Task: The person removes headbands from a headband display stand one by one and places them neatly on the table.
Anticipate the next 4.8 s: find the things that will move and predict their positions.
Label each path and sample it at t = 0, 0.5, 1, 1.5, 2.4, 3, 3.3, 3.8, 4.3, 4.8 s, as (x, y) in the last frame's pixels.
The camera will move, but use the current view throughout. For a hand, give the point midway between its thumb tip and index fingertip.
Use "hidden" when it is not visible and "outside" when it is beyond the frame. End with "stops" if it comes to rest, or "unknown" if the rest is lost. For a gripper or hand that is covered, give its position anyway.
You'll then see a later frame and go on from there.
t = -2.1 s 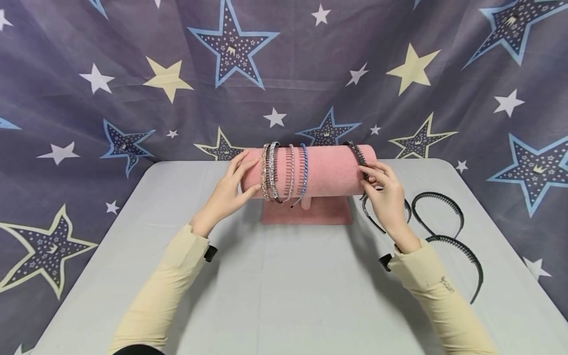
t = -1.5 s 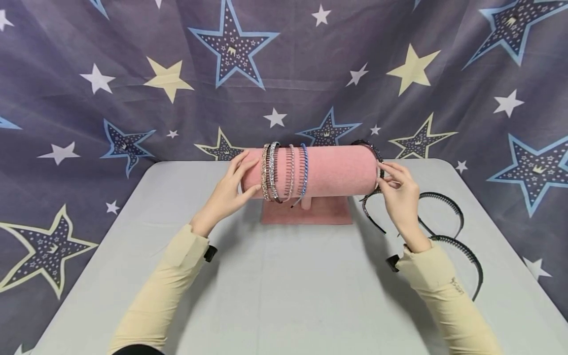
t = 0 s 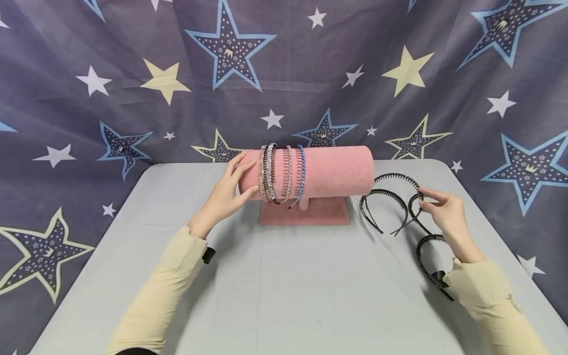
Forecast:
black toothed headband: (396, 197) (393, 220) (394, 241) (392, 250) (388, 256) stops
right hand: (413, 195) (412, 215) (410, 235) (408, 243) (403, 247) (404, 246) (400, 235) (383, 201) (366, 171) (355, 164)

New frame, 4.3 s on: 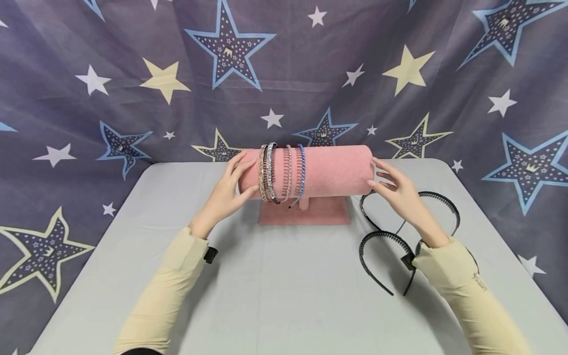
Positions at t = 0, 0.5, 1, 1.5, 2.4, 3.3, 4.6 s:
gold rhinestone headband: (262, 174) (262, 174) (262, 174) (263, 172) (259, 171) (242, 171) (207, 184)
left hand: (251, 174) (247, 173) (252, 182) (258, 184) (253, 184) (236, 187) (182, 195)
right hand: (366, 170) (355, 164) stops

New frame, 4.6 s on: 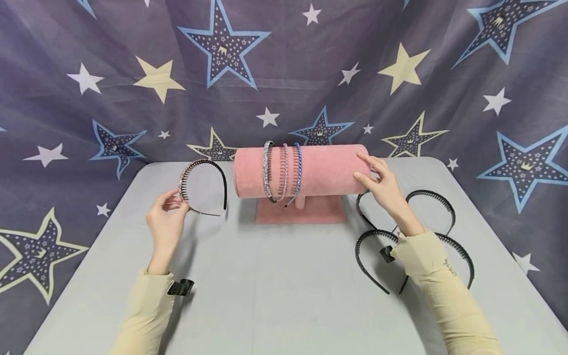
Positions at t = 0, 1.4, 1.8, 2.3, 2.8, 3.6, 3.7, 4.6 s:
gold rhinestone headband: (202, 183) (246, 234) (268, 239) (299, 248) (316, 252) (325, 256) stops
left hand: (177, 195) (213, 228) (237, 231) (268, 237) (285, 241) (295, 245) (295, 245) (291, 231)

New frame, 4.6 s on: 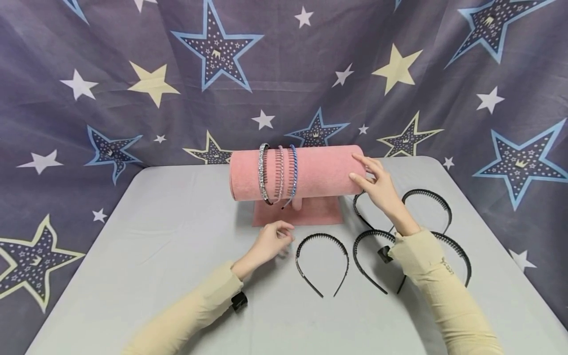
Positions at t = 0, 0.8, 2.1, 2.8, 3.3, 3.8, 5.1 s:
silver rhinestone headband: (262, 174) (262, 174) (262, 172) (262, 171) (261, 171) (253, 171) (239, 172)
left hand: (288, 233) (271, 199) (258, 178) (257, 178) (255, 179) (247, 182) (232, 185)

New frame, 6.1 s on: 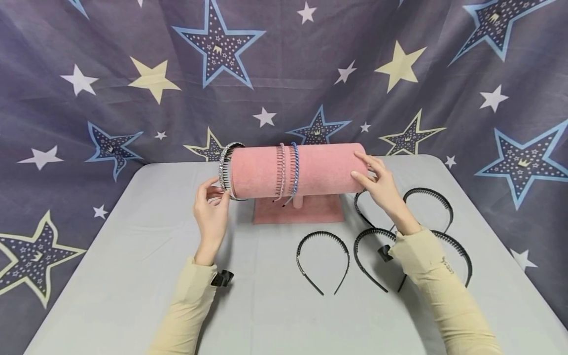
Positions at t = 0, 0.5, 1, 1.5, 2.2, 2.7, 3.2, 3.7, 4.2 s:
silver rhinestone headband: (226, 171) (218, 168) (208, 172) (197, 180) (203, 202) (216, 218) (232, 231) (248, 242) (258, 249)
left hand: (217, 184) (206, 182) (186, 187) (172, 193) (174, 211) (186, 222) (201, 231) (218, 237) (229, 242)

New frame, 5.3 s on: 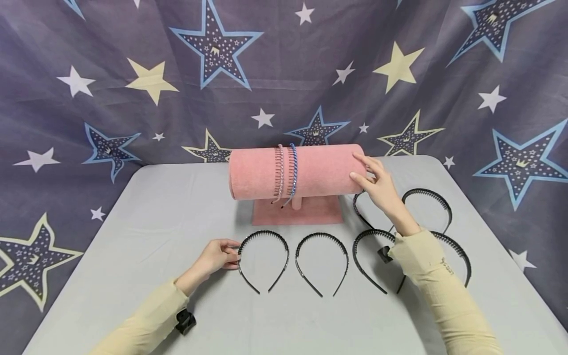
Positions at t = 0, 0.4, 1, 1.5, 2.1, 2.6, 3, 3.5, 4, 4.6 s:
pink rhinestone headband: (280, 174) (280, 174) (280, 174) (280, 174) (280, 174) (280, 174) (280, 172) (279, 172) (265, 172) (249, 172)
left hand: (235, 250) (234, 239) (247, 215) (260, 201) (271, 193) (274, 190) (274, 190) (269, 189) (258, 190) (241, 191)

